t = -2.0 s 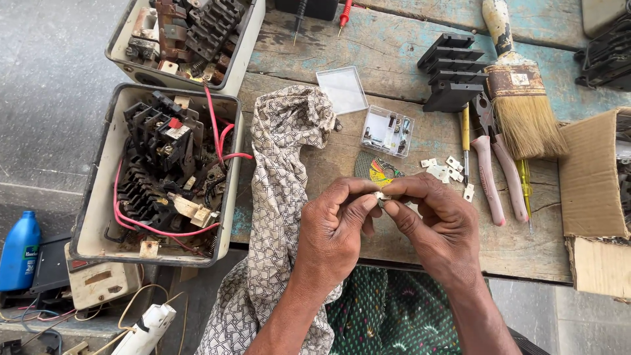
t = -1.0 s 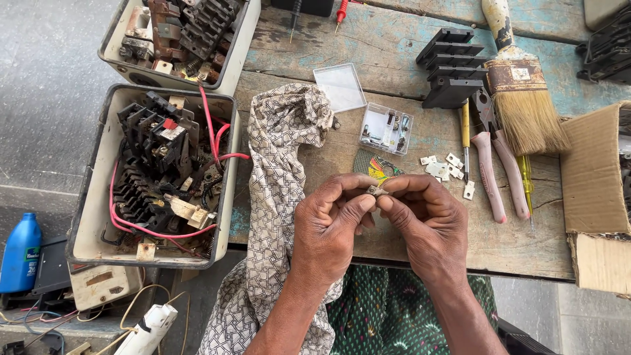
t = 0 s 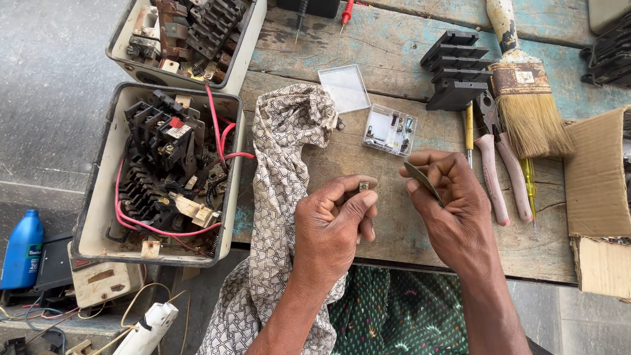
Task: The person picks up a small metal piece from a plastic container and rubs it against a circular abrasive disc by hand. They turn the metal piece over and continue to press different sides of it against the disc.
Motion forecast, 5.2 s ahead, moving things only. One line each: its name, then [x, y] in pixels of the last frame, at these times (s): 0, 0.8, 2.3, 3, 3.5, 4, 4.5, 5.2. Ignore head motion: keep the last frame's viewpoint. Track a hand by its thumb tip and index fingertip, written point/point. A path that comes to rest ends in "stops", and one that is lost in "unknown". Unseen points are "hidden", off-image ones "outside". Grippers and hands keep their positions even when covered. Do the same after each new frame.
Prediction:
small metal contact piece: [364, 186] [368, 185] [372, 189] [366, 186] [364, 184] [364, 184] [370, 194] [375, 199]
green abrasive disc with yellow label: [422, 183] [406, 191] [409, 182] [405, 183] [402, 187] [402, 193] [407, 184] [411, 191]
left hand: [373, 197]/[377, 185] [371, 193]/[377, 186] [372, 197]/[379, 187] [368, 194]/[376, 189] [365, 190]/[373, 187] [364, 191]/[371, 188] [367, 198]/[376, 195] [370, 202]/[379, 206]
right hand: [410, 182]/[419, 178] [398, 196]/[394, 181] [395, 185]/[425, 145] [387, 186]/[415, 149] [385, 190]/[411, 151] [383, 195]/[407, 157] [390, 189]/[411, 150] [392, 197]/[410, 156]

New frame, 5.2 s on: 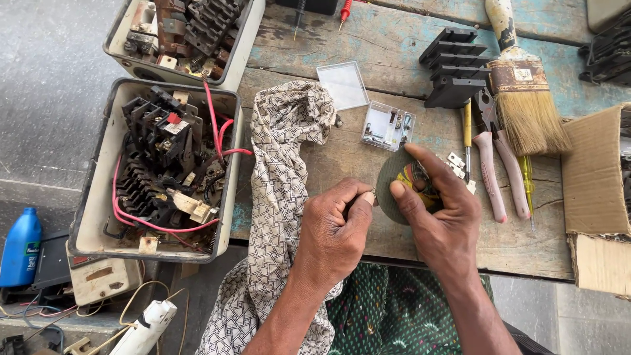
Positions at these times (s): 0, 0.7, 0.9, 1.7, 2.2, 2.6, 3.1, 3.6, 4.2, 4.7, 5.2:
green abrasive disc with yellow label: [410, 185] [407, 197] [412, 181] [416, 186] [412, 191] [412, 184] [411, 194] [410, 194] [401, 168] [405, 165] [400, 181]
right hand: [391, 191]/[410, 150] [389, 203]/[408, 163] [394, 185]/[414, 148] [401, 192]/[420, 153] [395, 196]/[415, 158] [395, 190]/[415, 151] [393, 197]/[409, 159] [390, 198]/[409, 159] [384, 174]/[402, 136] [388, 169]/[407, 132] [388, 201]/[391, 183]

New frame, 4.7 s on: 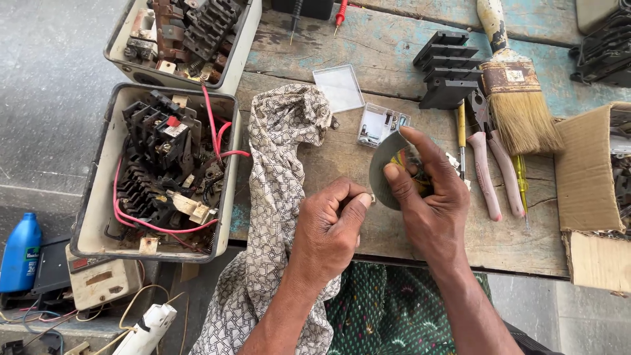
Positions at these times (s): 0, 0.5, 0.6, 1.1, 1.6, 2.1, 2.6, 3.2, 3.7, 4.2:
small metal contact piece: [372, 197] [381, 200] [381, 199] [381, 198] [375, 197] [382, 190] [366, 184] [362, 183] [358, 179] [352, 175]
green abrasive disc with yellow label: [403, 170] [399, 185] [398, 186] [402, 182] [405, 184] [403, 186] [410, 191] [402, 177] [397, 187] [391, 197]
left hand: [368, 198]/[373, 209] [377, 201]/[382, 210] [376, 201]/[381, 211] [382, 204]/[388, 208] [378, 202]/[384, 206] [376, 200]/[382, 196] [366, 187]/[370, 198] [364, 187]/[369, 197] [359, 183]/[363, 195] [355, 179]/[357, 192]
right hand: [387, 174]/[405, 138] [387, 205]/[389, 187] [382, 207]/[386, 190] [384, 205]/[390, 187] [385, 206]/[391, 195] [388, 201]/[392, 195] [403, 205]/[434, 156] [383, 187]/[420, 143] [380, 191]/[418, 151] [375, 202]/[411, 164]

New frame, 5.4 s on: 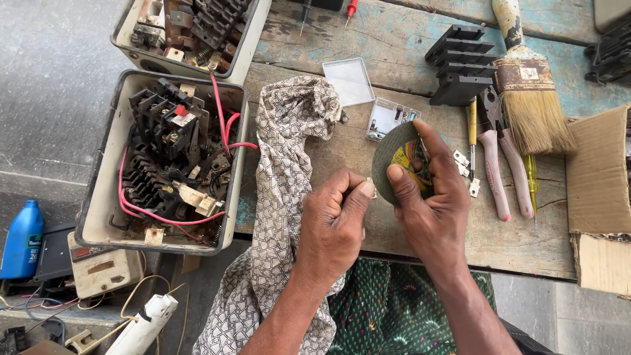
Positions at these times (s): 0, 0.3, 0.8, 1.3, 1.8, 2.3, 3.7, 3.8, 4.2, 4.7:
green abrasive disc with yellow label: [406, 164] [410, 183] [405, 171] [404, 180] [409, 186] [408, 172] [407, 166] [408, 166] [401, 164] [401, 176]
left hand: [370, 185]/[372, 200] [370, 182]/[371, 198] [370, 181]/[370, 199] [367, 178]/[370, 195] [371, 181]/[371, 197] [374, 184]/[374, 198] [370, 187]/[375, 186] [368, 184]/[375, 187] [364, 183]/[369, 190] [364, 179]/[370, 185]
right hand: [391, 175]/[419, 130] [397, 190]/[423, 143] [390, 181]/[415, 138] [388, 186]/[412, 143] [394, 190]/[421, 146] [394, 178]/[423, 135] [391, 169]/[426, 129] [391, 171]/[425, 129] [384, 168]/[421, 126] [385, 181]/[421, 142]

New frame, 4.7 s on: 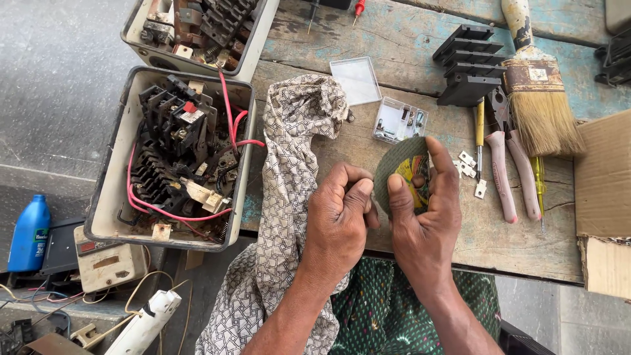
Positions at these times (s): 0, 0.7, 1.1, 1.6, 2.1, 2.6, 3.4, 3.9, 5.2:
green abrasive disc with yellow label: [407, 177] [415, 179] [415, 172] [409, 165] [408, 164] [412, 177] [412, 182] [408, 186] [405, 169]
right hand: [391, 182]/[428, 144] [401, 185]/[440, 144] [399, 177]/[427, 132] [394, 176]/[425, 132] [391, 168]/[418, 128] [395, 180]/[420, 140] [394, 181]/[425, 143] [392, 184]/[427, 150] [387, 182]/[390, 171]

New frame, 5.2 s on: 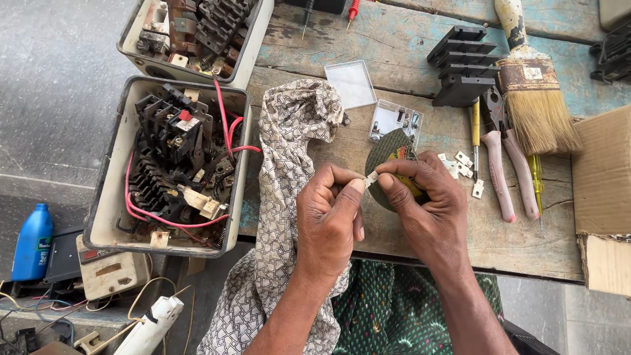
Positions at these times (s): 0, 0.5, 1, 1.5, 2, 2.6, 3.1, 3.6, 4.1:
green abrasive disc with yellow label: [396, 168] [392, 162] [406, 171] [402, 164] [404, 170] [402, 153] [403, 146] [406, 163] [406, 171]
left hand: [361, 180]/[363, 188] [369, 184]/[372, 188] [368, 183]/[371, 187] [365, 183]/[371, 189] [366, 183]/[371, 193] [367, 184]/[374, 193] [365, 182]/[370, 192] [372, 189]/[376, 194] [375, 193]/[372, 187]
right hand: [379, 181]/[382, 170] [375, 182]/[378, 170] [388, 175]/[419, 130] [384, 169]/[415, 126] [384, 174]/[413, 129] [383, 157]/[412, 115] [385, 147]/[416, 104] [392, 168]/[417, 124] [391, 176]/[417, 132]

